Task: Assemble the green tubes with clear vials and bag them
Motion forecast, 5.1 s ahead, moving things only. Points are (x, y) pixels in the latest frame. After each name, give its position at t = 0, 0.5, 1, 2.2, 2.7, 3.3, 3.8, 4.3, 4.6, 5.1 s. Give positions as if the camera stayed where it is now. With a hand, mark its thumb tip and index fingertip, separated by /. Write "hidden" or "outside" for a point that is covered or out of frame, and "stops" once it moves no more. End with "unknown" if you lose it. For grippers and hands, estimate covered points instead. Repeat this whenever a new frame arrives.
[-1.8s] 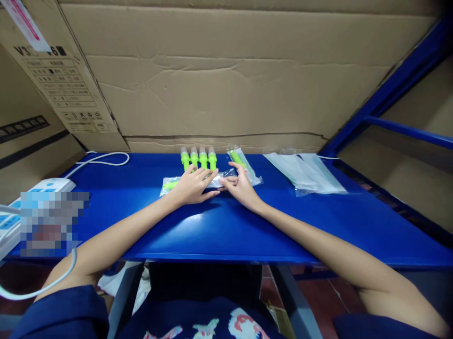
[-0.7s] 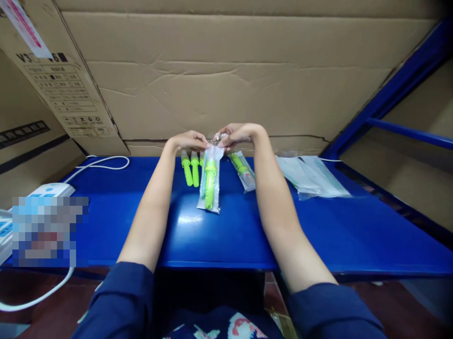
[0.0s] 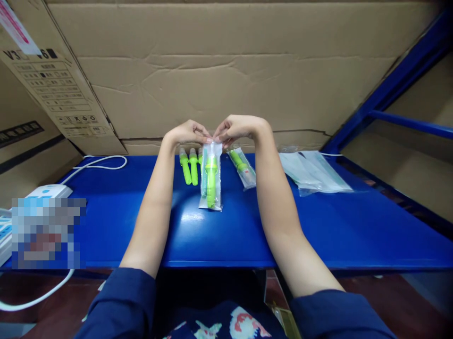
green tube packed in a clear bag: (211, 174) (211, 170) (214, 170) (217, 171) (219, 169) (219, 169) (219, 169) (221, 169) stops
left hand: (211, 144)/(211, 141) (211, 140)/(206, 137) (210, 140)/(211, 136) (210, 140)/(213, 134) (208, 137)/(217, 135) (221, 134)/(213, 145) (215, 142)/(211, 147) (222, 131)/(215, 144) (219, 134)/(216, 142) (223, 134)/(216, 144)
right hand: (213, 146)/(213, 141) (212, 143)/(214, 141) (214, 145)/(215, 141) (215, 141)/(220, 139) (216, 139)/(221, 139) (218, 137)/(220, 136) (216, 134)/(218, 136) (215, 145)/(223, 147) stops

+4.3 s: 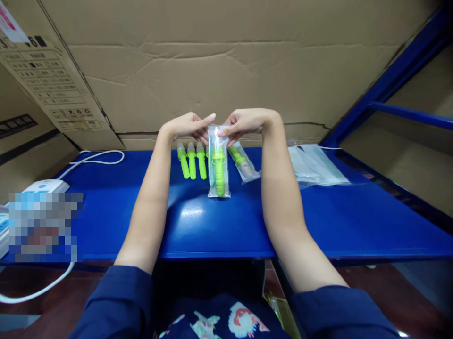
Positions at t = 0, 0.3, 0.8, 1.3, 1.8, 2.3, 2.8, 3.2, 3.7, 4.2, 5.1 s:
green tube packed in a clear bag: (219, 163) (219, 163) (221, 162) (219, 161) (220, 161) (220, 159) (223, 161) (222, 160) (218, 154) (225, 153) (235, 115)
left hand: (219, 123)/(213, 137) (217, 127)/(214, 135) (220, 127)/(214, 138) (217, 133)/(213, 137) (217, 140)/(211, 143) (218, 137)/(209, 141) (221, 136)/(212, 144) (217, 138)/(210, 145) (217, 135)/(210, 141) (225, 140)/(219, 143) (210, 135)/(207, 134)
right hand: (213, 138)/(221, 141) (212, 139)/(219, 141) (214, 138)/(221, 140) (215, 139)/(220, 139) (215, 142)/(221, 139) (216, 139)/(223, 133) (217, 141)/(223, 136) (214, 137)/(221, 135) (215, 134)/(220, 129) (216, 128)/(217, 121) (257, 93)/(261, 88)

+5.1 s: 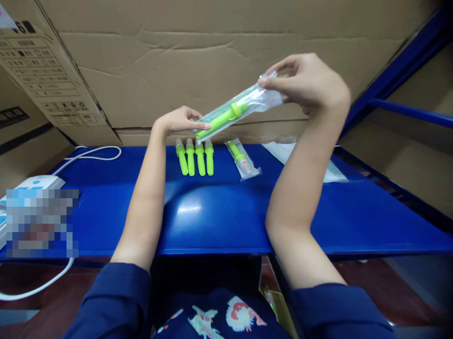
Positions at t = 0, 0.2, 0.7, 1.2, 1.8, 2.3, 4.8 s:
green tube packed in a clear bag: (235, 110) (236, 129) (238, 130) (232, 135) (228, 166) (226, 161) (223, 158)
left hand: (209, 130)/(206, 130) (206, 140)/(208, 133) (211, 143)/(206, 136) (218, 142)/(215, 138) (228, 147)/(230, 140) (220, 125)/(224, 120) (217, 126)/(220, 122)
right hand: (258, 87)/(262, 82) (256, 122)/(251, 110) (257, 115)/(252, 117) (234, 107)/(233, 108) (230, 173)/(223, 169) (226, 179)/(224, 165) (240, 169)/(244, 151)

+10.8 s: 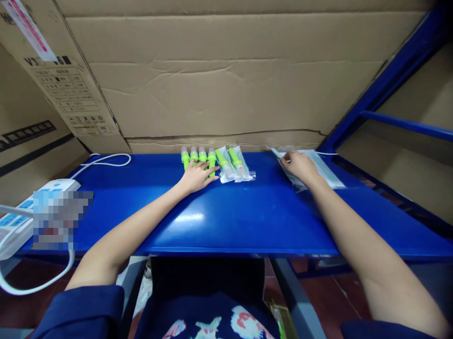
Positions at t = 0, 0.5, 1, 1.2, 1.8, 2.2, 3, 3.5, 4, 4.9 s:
green tube with clear vial: (212, 161) (199, 152) (191, 145) (202, 147) (222, 156) (228, 166) (233, 160) (227, 163) (213, 175) (214, 173)
clear plastic bag with paper insert: (286, 163) (245, 145) (212, 169) (212, 169) (209, 175) (209, 175) (215, 176) (191, 140) (163, 127) (156, 136)
left hand: (217, 177)/(217, 169) (191, 145)/(196, 148) (183, 140)/(189, 141) (194, 145)/(200, 144) (201, 151)/(210, 151) (211, 158)/(218, 158) (206, 181)/(206, 170) (193, 157)/(194, 156) (181, 149)/(184, 145) (183, 146)/(187, 144)
right hand: (281, 160)/(283, 160) (257, 154)/(254, 152) (224, 169)/(220, 167) (232, 165)/(231, 152) (241, 162)/(238, 150) (231, 173)/(227, 157) (234, 169)/(237, 160) (231, 170)/(234, 154) (219, 184)/(217, 167) (219, 182)/(220, 171)

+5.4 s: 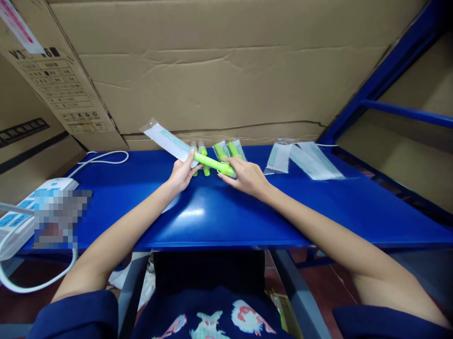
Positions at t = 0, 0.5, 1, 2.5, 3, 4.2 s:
green tube with clear vial: (216, 165) (206, 157) (199, 155) (188, 159) (187, 159) (181, 151)
clear plastic bag with paper insert: (170, 142) (162, 139) (157, 137) (165, 154) (165, 153) (172, 147)
left hand: (195, 150)/(198, 151) (191, 146)/(191, 149) (188, 143)/(190, 146) (192, 150)/(194, 153) (192, 150)/(193, 153) (202, 154)/(203, 156)
right hand: (220, 174)/(221, 162) (221, 170)/(224, 153) (224, 171)/(220, 162) (222, 171)/(217, 164) (222, 176)/(212, 165) (219, 186)/(204, 168)

